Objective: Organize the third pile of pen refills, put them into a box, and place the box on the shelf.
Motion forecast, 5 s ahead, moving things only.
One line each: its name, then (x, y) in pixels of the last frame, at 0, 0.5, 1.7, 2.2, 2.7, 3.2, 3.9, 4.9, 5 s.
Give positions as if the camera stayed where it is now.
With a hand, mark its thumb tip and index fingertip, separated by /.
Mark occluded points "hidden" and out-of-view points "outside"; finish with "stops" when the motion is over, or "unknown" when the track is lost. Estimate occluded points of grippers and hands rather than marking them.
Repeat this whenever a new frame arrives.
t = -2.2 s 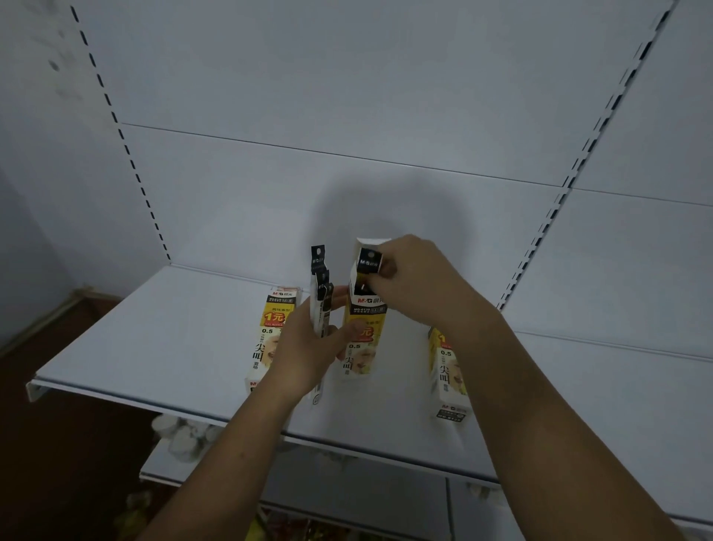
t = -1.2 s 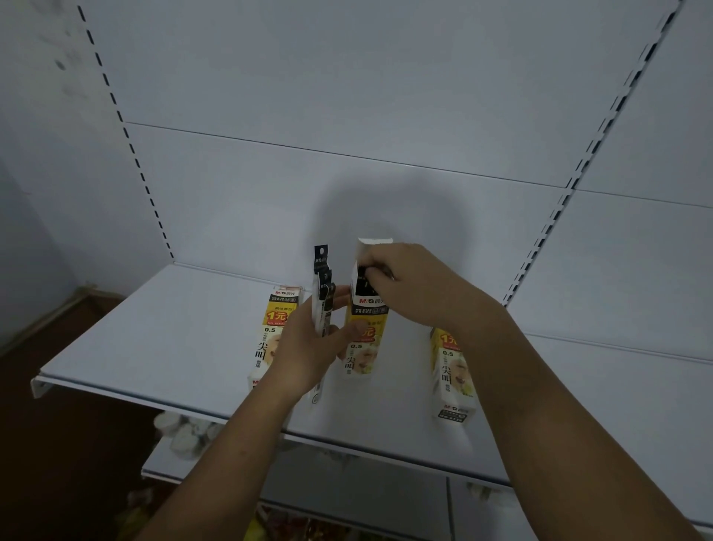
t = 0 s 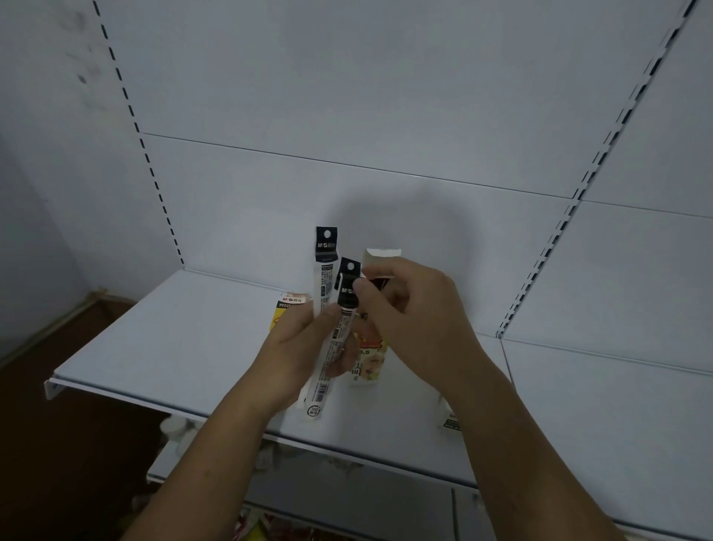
pair of black-topped pen refill packets: (333, 338) (359, 336) (419, 238) (418, 236) (415, 241) (405, 240) (392, 252) (392, 255) (395, 247)
black-topped pen refill packet: (324, 290) (347, 302) (332, 301) stops
left hand: (339, 300)/(361, 325) (352, 307)/(380, 351) (377, 325)/(370, 291) stops
right hand: (361, 280)/(361, 271) (377, 290)/(374, 299) (430, 221)/(429, 214) (423, 214)/(421, 200) (414, 224)/(413, 208) (404, 221)/(403, 212) (390, 240)/(386, 231) (386, 245)/(382, 225) (391, 236)/(389, 218)

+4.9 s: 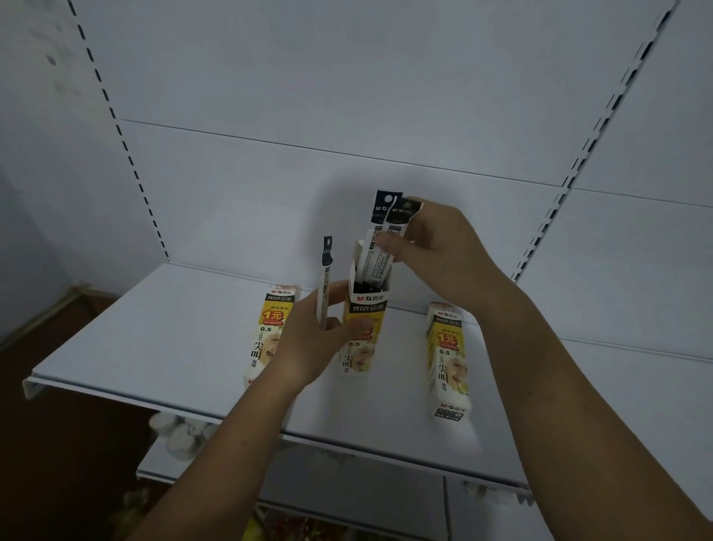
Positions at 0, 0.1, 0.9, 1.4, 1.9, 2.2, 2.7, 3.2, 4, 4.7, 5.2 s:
pair of black-topped pen refill packets: (382, 244) (385, 236) (370, 265) (368, 275) (368, 280) (368, 282) (364, 283) hidden hidden hidden hidden
black-topped pen refill packet: (324, 293) (324, 294) (325, 294) (325, 295) (324, 295) (326, 295) (325, 292) (302, 282) (417, 248) (408, 217) (393, 229)
left hand: (367, 316)/(362, 285) (367, 317)/(362, 285) (369, 317)/(362, 286) (368, 318)/(362, 286) (367, 318)/(361, 285) (367, 319)/(360, 285) (367, 318)/(359, 285) (307, 279)/(332, 298) (346, 291)/(337, 263) (365, 325)/(358, 283) (360, 324)/(355, 284)
right hand: (376, 234)/(372, 214) (381, 225)/(378, 206) (361, 273)/(366, 269) (375, 265)/(365, 257) (372, 277)/(358, 274) (367, 274)/(360, 280) (367, 279)/(351, 280) (381, 250)/(374, 252) (436, 221)/(432, 221) (423, 199)/(425, 198) (405, 212)/(403, 211)

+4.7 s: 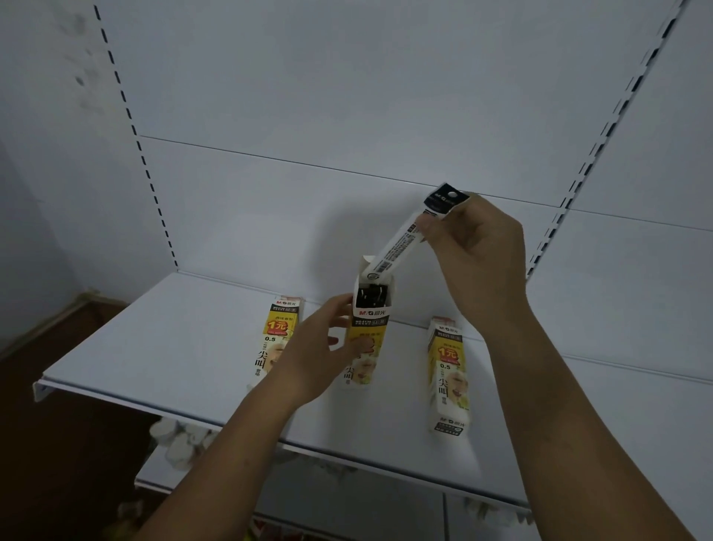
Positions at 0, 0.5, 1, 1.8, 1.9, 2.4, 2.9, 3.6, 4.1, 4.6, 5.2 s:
black-topped pen refill packet: (410, 234) (395, 245) (384, 243) (385, 247) (382, 251) (387, 253) (376, 267) (377, 283) (368, 294) (369, 298) hidden
right hand: (424, 217)/(427, 217) (407, 229)/(406, 228) (394, 225)/(393, 225) (394, 229)/(390, 225) (385, 241)/(385, 241) (387, 241)/(395, 248) (375, 265)/(381, 268) (372, 279)/(368, 283) (368, 293)/(357, 299) stops

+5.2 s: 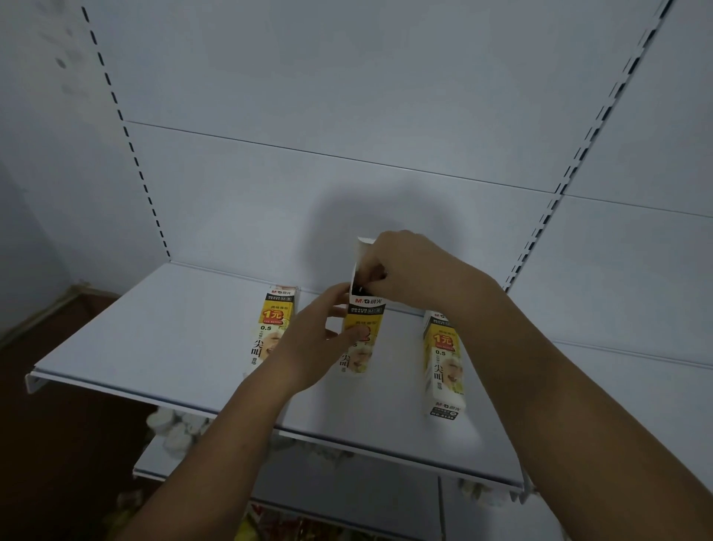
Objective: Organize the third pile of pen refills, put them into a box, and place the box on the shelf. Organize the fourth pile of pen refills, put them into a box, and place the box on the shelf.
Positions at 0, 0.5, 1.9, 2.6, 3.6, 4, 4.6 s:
left hand: (361, 325)/(360, 287) (363, 325)/(361, 286) (366, 331)/(360, 294) (363, 329)/(357, 288) (554, 385)/(559, 338) outside outside
right hand: (363, 280)/(351, 290) (366, 295)/(357, 293) (365, 284)/(356, 284) (367, 277)/(353, 286) (534, 382)/(531, 363) outside unknown

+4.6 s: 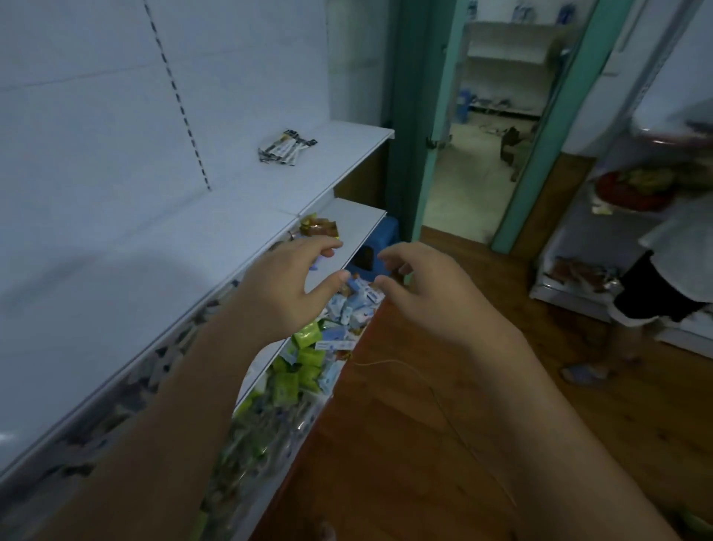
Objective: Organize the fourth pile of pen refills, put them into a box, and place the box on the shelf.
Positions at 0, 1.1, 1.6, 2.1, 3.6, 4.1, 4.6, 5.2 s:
small bunch of pen refill packets: (285, 147) (285, 147) (285, 147) (285, 147) (287, 145) (290, 147) (284, 147) (273, 133)
left hand: (344, 273)/(339, 243) (424, 138)/(418, 128) (390, 118)/(382, 112) (327, 116)/(314, 115) (293, 148)/(288, 148) (296, 145)/(290, 145) (287, 151)/(283, 146) (280, 119)/(284, 133)
right hand: (375, 278)/(376, 254) (436, 143)/(433, 135) (405, 120)/(400, 116) (340, 116)/(333, 114) (315, 131)/(312, 130) (315, 133)/(312, 132) (317, 136)/(315, 135) (311, 152)/(301, 148)

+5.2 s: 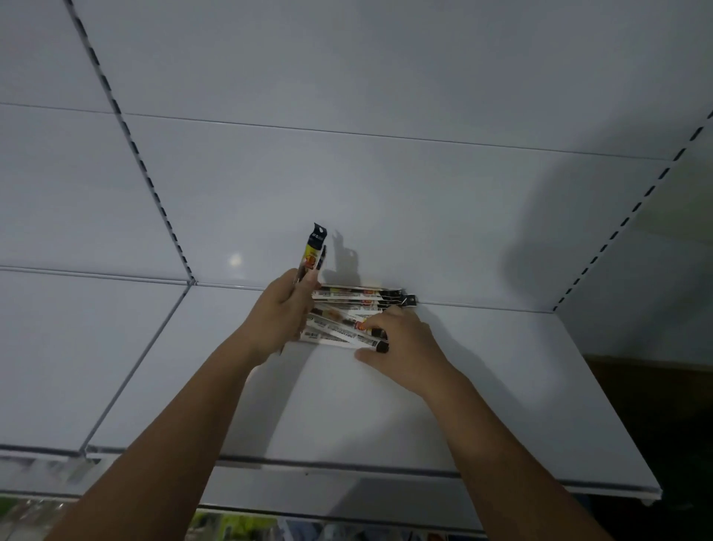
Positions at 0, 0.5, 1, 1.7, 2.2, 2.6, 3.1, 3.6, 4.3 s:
small bunch of pen refill packets: (305, 279) (268, 302) (277, 317) (314, 318) (282, 308) (271, 307) (271, 312) stops
small bunch of pen refill packets: (343, 334) (337, 328) (345, 331) (323, 338) (293, 317) (278, 313) (277, 318) stops
left hand: (313, 271)/(316, 292) (281, 285)/(291, 297) (288, 286)/(307, 310) (330, 306)/(351, 335) (316, 299)/(318, 316) (254, 267)/(293, 299) (262, 271)/(291, 298) (273, 273)/(292, 300) (280, 280)/(296, 304)
right hand: (353, 351)/(361, 326) (364, 332)/(367, 341) (375, 324)/(379, 341) (335, 303)/(350, 281) (356, 337)/(354, 320) (356, 338)/(361, 311) (361, 336)/(355, 325) (365, 340)/(358, 328) (369, 342)/(364, 349)

